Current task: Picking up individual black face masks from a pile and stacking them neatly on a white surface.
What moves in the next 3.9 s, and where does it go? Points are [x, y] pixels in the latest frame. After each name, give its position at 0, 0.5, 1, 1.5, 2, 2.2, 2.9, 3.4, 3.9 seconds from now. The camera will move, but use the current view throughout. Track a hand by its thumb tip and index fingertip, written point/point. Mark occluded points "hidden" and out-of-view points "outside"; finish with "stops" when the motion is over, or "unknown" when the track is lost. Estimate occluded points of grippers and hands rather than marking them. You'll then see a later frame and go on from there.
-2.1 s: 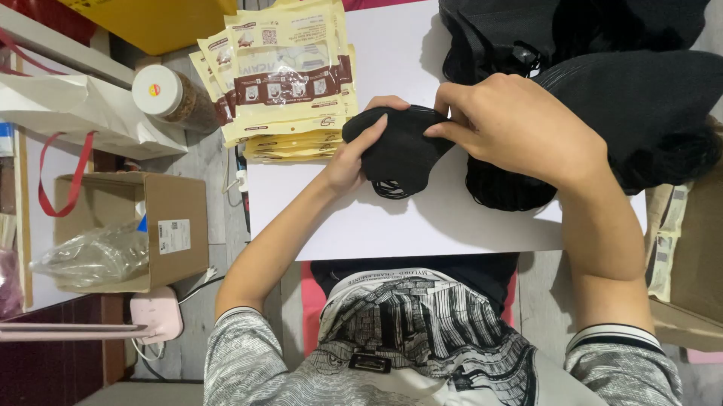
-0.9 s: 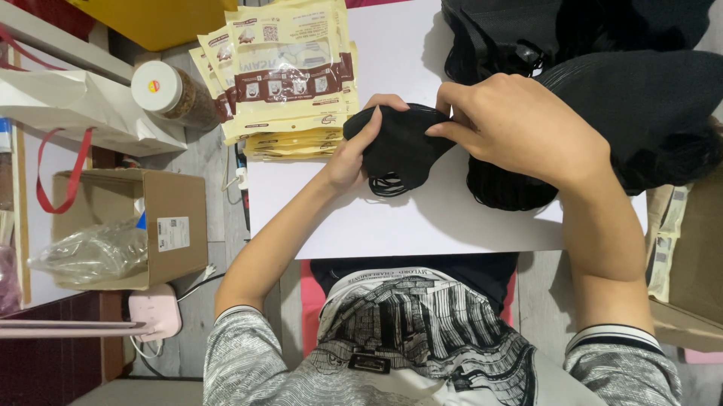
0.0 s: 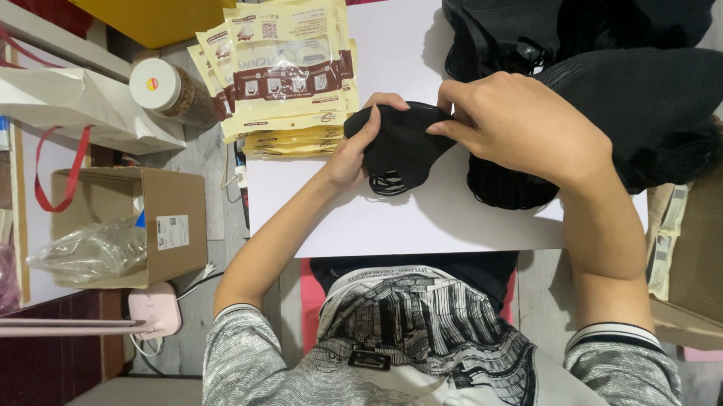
stack of black face masks: [399, 142] [399, 142] [400, 142] [400, 144] [403, 146] [405, 136] [411, 118] [414, 116] [412, 106]
left hand: [377, 107]/[403, 110] [372, 107]/[405, 109] [371, 107]/[404, 111] [370, 107]/[407, 115] [377, 111]/[418, 89] [399, 141]/[423, 132] [414, 141]/[436, 136] [420, 148]/[444, 131] [417, 132]/[439, 123]
right hand: [436, 131]/[456, 117] [436, 133]/[456, 120] [436, 133]/[458, 120] [432, 134]/[456, 122] [431, 132]/[450, 121] [434, 121]/[454, 109] [446, 103]/[467, 86] [448, 100]/[470, 86] [479, 81]/[497, 60]

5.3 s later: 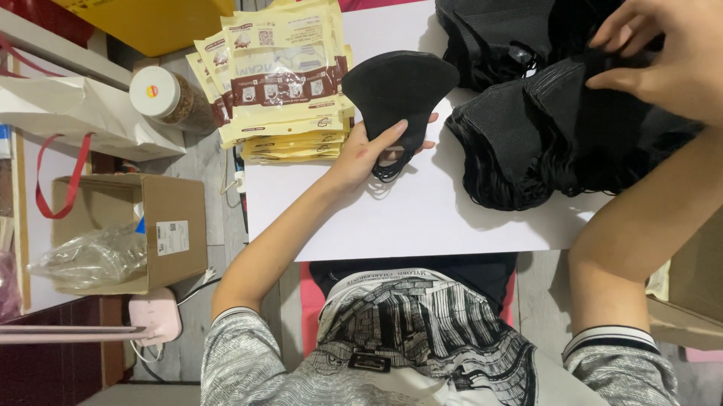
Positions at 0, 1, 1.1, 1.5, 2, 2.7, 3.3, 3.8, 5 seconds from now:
black face mask: [627, 118] [627, 118] [627, 118] [627, 118] [626, 116] [627, 112] [634, 113] [633, 84] [611, 88]
right hand: [583, 83]/[597, 44] [576, 91]/[600, 62] [575, 91]/[601, 63] [575, 86]/[606, 67] [578, 75]/[606, 63] [585, 68]/[603, 51] [598, 59]/[617, 53] [634, 22]/[644, 27] [622, 13]/[623, 34]

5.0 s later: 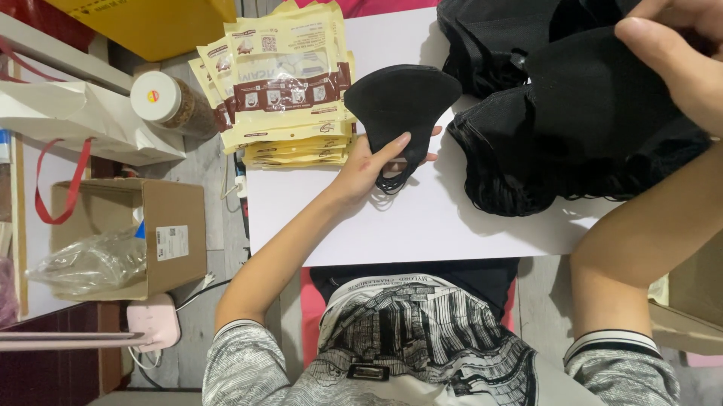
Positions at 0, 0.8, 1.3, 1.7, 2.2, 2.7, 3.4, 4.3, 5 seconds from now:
stack of black face masks: [401, 114] [402, 114] [402, 113] [402, 113] [405, 113] [405, 115] [399, 109] [408, 128] [408, 131]
black face mask: [610, 96] [599, 103] [585, 122] [568, 134] [479, 173] [431, 210] [396, 157] [408, 135] [408, 136]
left hand: [409, 137]/[426, 121] [409, 137]/[426, 120] [409, 137]/[426, 120] [410, 137]/[426, 119] [412, 138]/[430, 129] [412, 136]/[434, 128] [414, 147]/[420, 132] [412, 169]/[433, 136] [407, 163]/[429, 130]
right hand: [621, 23]/[622, 43] [629, 38]/[621, 55] [607, 64]/[606, 77] [588, 82]/[585, 93] [500, 151]/[480, 150] [456, 201]/[450, 197] [430, 137]/[440, 127] [438, 106]/[460, 95] [436, 108]/[443, 66]

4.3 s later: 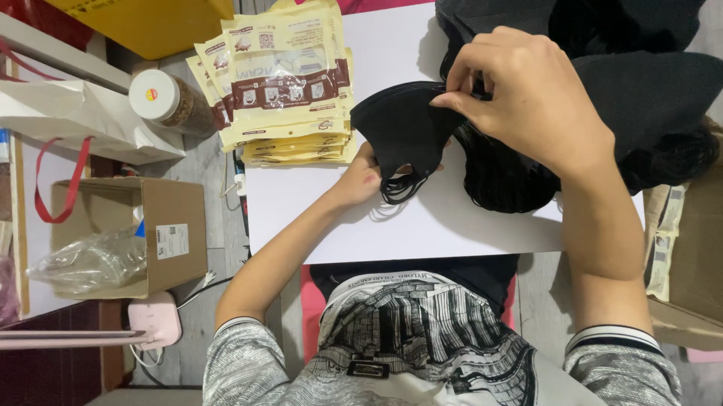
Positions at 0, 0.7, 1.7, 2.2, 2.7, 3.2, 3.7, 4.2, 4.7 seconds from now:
stack of black face masks: [406, 126] [406, 129] [397, 156] [392, 152] [395, 156] [394, 152] [396, 152] [399, 144] [402, 132]
left hand: [410, 168]/[431, 134] [405, 162]/[427, 128] [382, 133]/[407, 113] [378, 124]/[402, 113] [386, 142]/[397, 118] [384, 138]/[397, 105] [387, 132]/[399, 110] [382, 138]/[404, 134] [406, 159]/[423, 129]
right hand: [436, 104]/[458, 93] [433, 106]/[441, 64] [420, 133]/[435, 124] [419, 141]/[435, 122] [424, 143]/[436, 127] [420, 136]/[435, 118] [425, 137]/[438, 124] [422, 126]/[433, 113] [425, 113]/[438, 100]

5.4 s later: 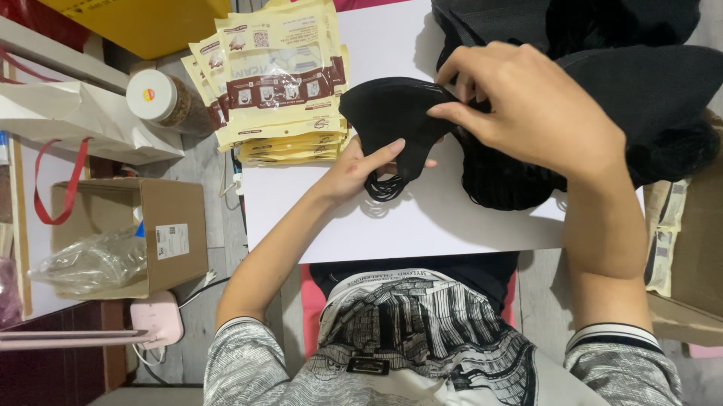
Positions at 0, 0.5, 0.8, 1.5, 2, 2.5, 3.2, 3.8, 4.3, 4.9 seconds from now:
right hand: [434, 113]/[444, 87] [504, 64]/[519, 43] [542, 58]/[558, 39] [569, 75]/[581, 39] [580, 74]/[595, 46] [583, 78]/[589, 48] [581, 83]/[588, 53] [574, 85]/[592, 63] [580, 70]/[608, 57] [597, 71]/[623, 61]

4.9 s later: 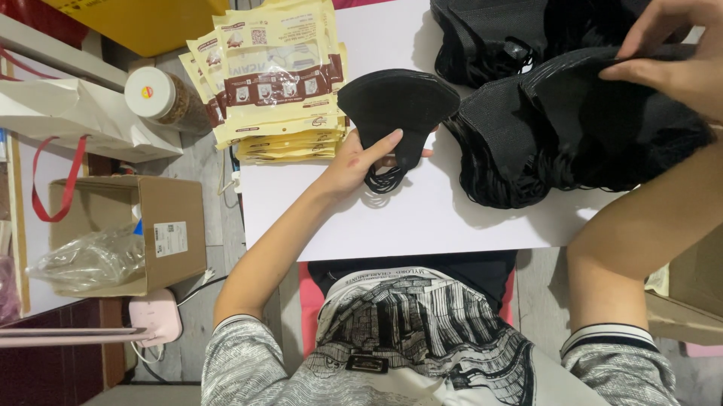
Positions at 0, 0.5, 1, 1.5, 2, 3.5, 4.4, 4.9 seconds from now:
black face mask: [621, 111] [621, 110] [618, 106] [622, 87] [615, 89] [607, 91] stops
right hand: [600, 67]/[626, 56] [597, 62]/[623, 53] [594, 52]/[609, 51] [627, 18]/[625, 29] [618, 17]/[620, 25] [605, 27]/[611, 29] stops

